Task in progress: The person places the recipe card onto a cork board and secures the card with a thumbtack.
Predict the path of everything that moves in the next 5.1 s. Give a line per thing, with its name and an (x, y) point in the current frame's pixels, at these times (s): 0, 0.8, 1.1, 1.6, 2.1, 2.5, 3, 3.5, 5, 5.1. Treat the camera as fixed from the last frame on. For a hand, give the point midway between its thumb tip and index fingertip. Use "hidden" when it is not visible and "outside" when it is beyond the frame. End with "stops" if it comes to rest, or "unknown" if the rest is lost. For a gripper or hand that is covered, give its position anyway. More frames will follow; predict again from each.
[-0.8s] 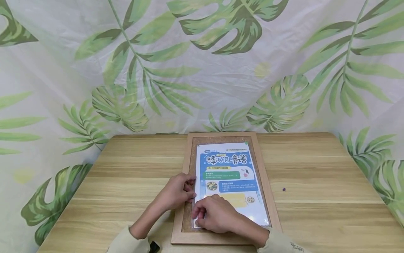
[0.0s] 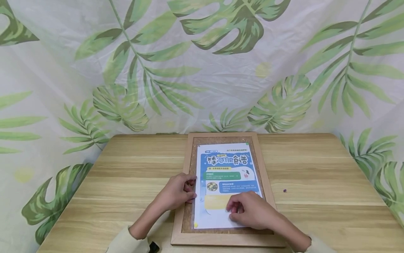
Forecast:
purple thumbtack: (285, 190) (285, 190) (285, 190) (285, 189) (283, 187) (280, 183) (268, 184) (255, 181) (261, 213) (262, 215)
right hand: (221, 214) (256, 198) (272, 190) (274, 189) (275, 188) (272, 186) (258, 185) (246, 182) (251, 213) (253, 215)

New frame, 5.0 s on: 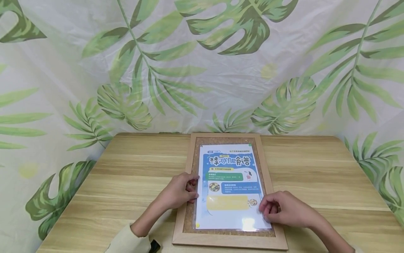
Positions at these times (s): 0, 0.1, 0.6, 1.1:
purple thumbtack: (263, 214) (265, 217) (266, 223) (267, 223)

